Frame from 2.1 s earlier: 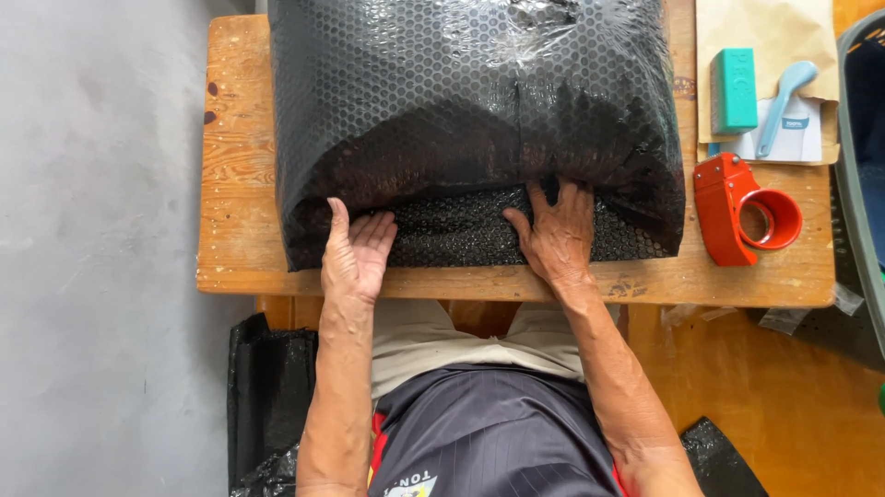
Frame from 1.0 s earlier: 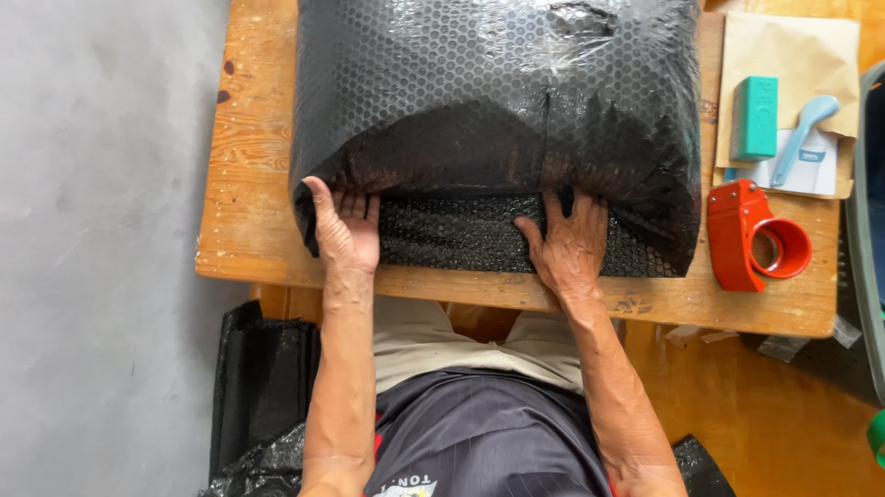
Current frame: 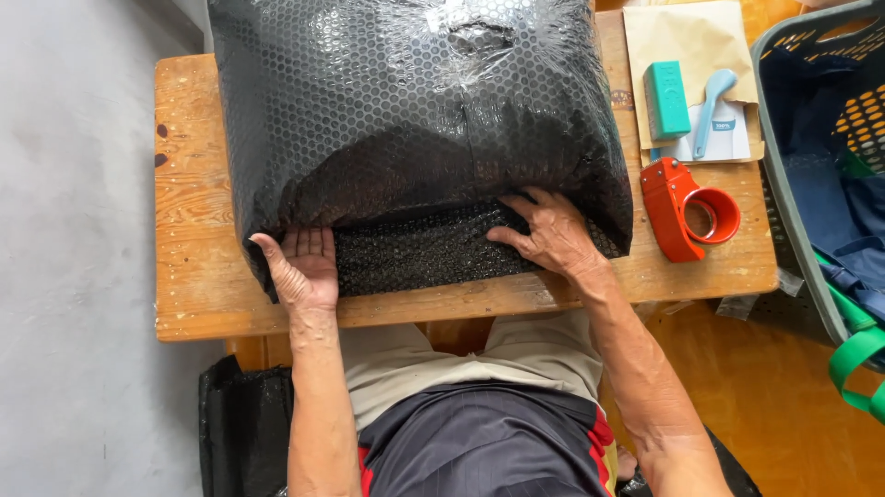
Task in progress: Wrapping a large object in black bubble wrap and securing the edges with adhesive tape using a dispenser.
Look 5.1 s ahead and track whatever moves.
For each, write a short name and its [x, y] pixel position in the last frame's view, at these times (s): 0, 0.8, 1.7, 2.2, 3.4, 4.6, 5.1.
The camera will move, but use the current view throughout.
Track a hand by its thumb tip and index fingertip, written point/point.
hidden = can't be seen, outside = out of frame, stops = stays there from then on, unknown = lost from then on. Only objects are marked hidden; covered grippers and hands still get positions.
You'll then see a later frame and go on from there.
left hand: [252, 231]/[291, 218] [240, 207]/[285, 215] [506, 198]/[495, 176] [502, 175]/[509, 171] [511, 169]/[510, 175] [539, 245]/[518, 184] [526, 193]/[522, 176]
right hand: [486, 234]/[500, 202] [489, 248]/[503, 199] [483, 228]/[505, 192] [483, 227]/[512, 196] [520, 255]/[521, 258] [542, 200]/[540, 197] [535, 185]/[545, 176]

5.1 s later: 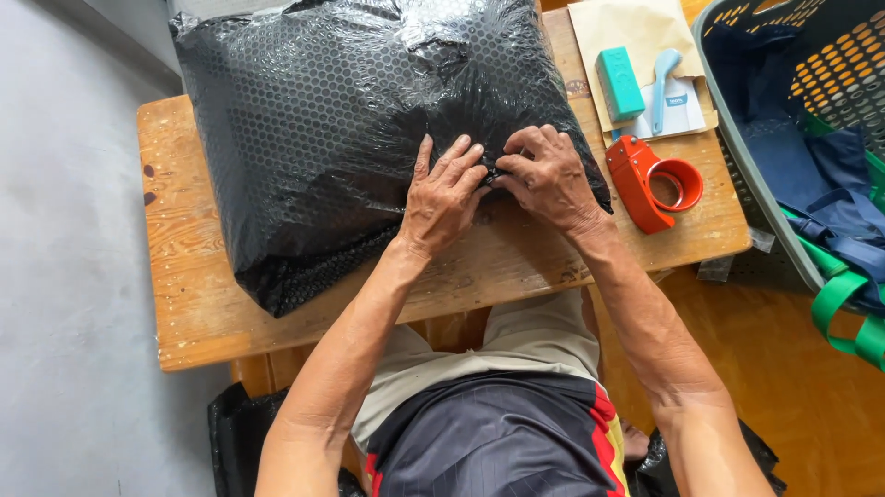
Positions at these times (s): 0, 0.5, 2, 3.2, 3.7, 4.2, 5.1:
strip of clear tape: [761, 239] [761, 239] [746, 244] [495, 158] [493, 163] [486, 156] [482, 155]
left hand: [490, 184]/[483, 169] [486, 172]/[482, 170] stops
right hand: [496, 175]/[503, 165] [494, 175]/[504, 168] [772, 241]/[756, 252] [506, 178]/[505, 170] [494, 177]/[502, 169] [489, 163]/[497, 147] [478, 148]/[511, 130]

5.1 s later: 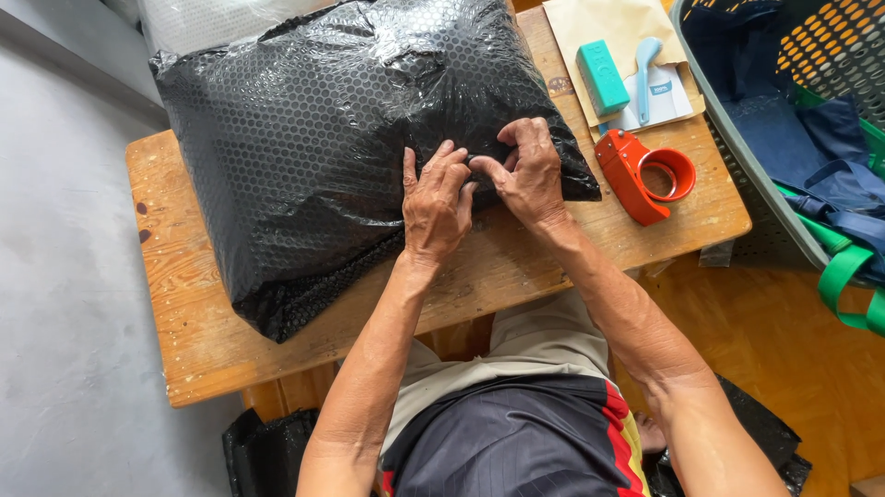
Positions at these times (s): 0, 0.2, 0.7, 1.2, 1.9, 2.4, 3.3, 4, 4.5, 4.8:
strip of clear tape: [473, 166] [479, 162] hidden hidden hidden [496, 177] stops
left hand: [477, 180]/[468, 175] [477, 180]/[477, 166] [475, 182]/[477, 165] [459, 183]/[474, 163] [367, 258]/[355, 238] [342, 244]/[346, 245] [338, 232]/[326, 237] [340, 238]/[331, 243] [337, 242]/[328, 242] [341, 238]/[329, 233]
right hand: [468, 159]/[500, 138] [485, 149]/[503, 138] [476, 176]/[503, 140] [482, 183]/[500, 141] [407, 232]/[398, 211] [366, 227]/[363, 227] [352, 232]/[366, 220] [338, 235]/[361, 232] [350, 237]/[371, 215] [357, 222]/[372, 209]

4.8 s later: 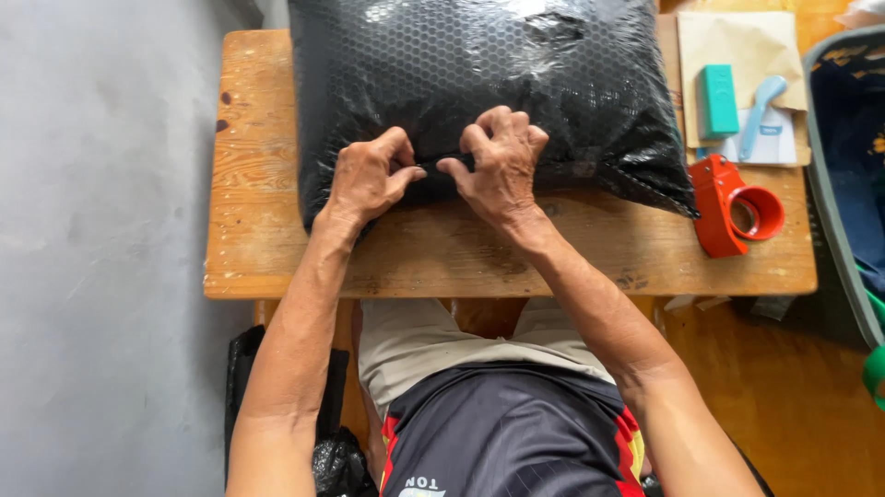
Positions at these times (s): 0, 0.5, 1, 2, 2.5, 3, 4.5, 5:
black bubble-wrapped package: [481, 86] [481, 84] [494, 82] [479, 88] [460, 77] [458, 73] [452, 70] [455, 63]
strip of clear tape: [678, 302] [678, 302] [683, 308] [574, 258] [435, 179] [436, 163] [429, 161] [426, 167]
left hand: [419, 174]/[410, 165] [424, 166]/[414, 163] [430, 162]/[417, 157] [423, 173]/[407, 164] [420, 161]/[404, 155] [416, 155]/[403, 140] [405, 170]/[397, 176] [403, 167]/[400, 172]
right hand: [443, 161]/[467, 152] [630, 282]/[624, 281] [713, 321]/[696, 316] [579, 269]/[585, 262] [426, 177]/[445, 171] [432, 168]/[447, 156] [432, 171]/[439, 156] [432, 172]/[443, 163]

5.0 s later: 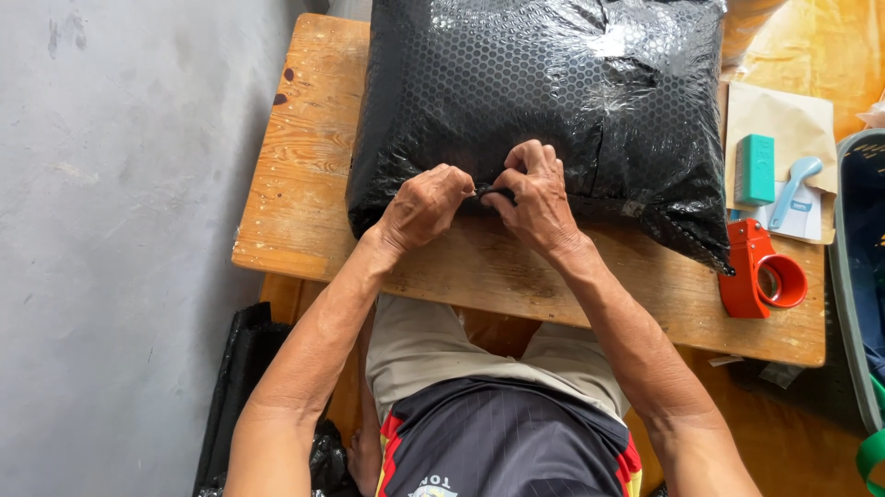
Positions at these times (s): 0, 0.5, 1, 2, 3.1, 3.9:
strip of clear tape: [480, 192] [479, 185] [486, 190] hidden hidden [503, 194]
left hand: [470, 186]/[466, 191] [474, 180]/[464, 160] [481, 188]/[456, 153] [475, 190]/[453, 155] [458, 195]/[454, 154] [380, 162]/[366, 138]
right hand: [487, 198]/[501, 191] [486, 185]/[519, 172] [487, 180]/[524, 157] [491, 173]/[517, 154] [474, 192]/[512, 157] [688, 154]/[711, 132]

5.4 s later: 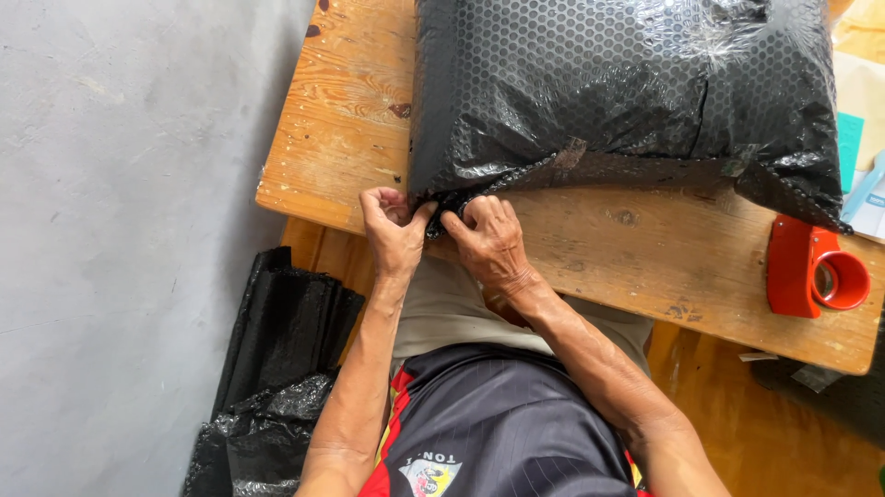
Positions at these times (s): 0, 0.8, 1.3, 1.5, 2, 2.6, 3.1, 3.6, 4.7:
black bubble-wrapped package: [622, 76] [623, 76] [622, 77] [620, 75] [621, 71] [636, 73] [628, 83] [606, 105] [563, 102]
left hand: [436, 203]/[400, 194] [448, 223]/[435, 192] [421, 198]/[391, 175] [427, 208]/[390, 195] [418, 207]/[393, 186] [425, 201]/[414, 199] [491, 248]/[475, 246] [514, 259]/[499, 257] [513, 281]/[509, 270]
right hand: [452, 215]/[447, 219] [423, 220]/[437, 207] [453, 178]/[470, 167] [452, 178]/[470, 168] [451, 192]/[466, 177] [459, 182]/[480, 171] [520, 208]/[552, 189] [538, 253]/[581, 233] [637, 294]/[643, 292]

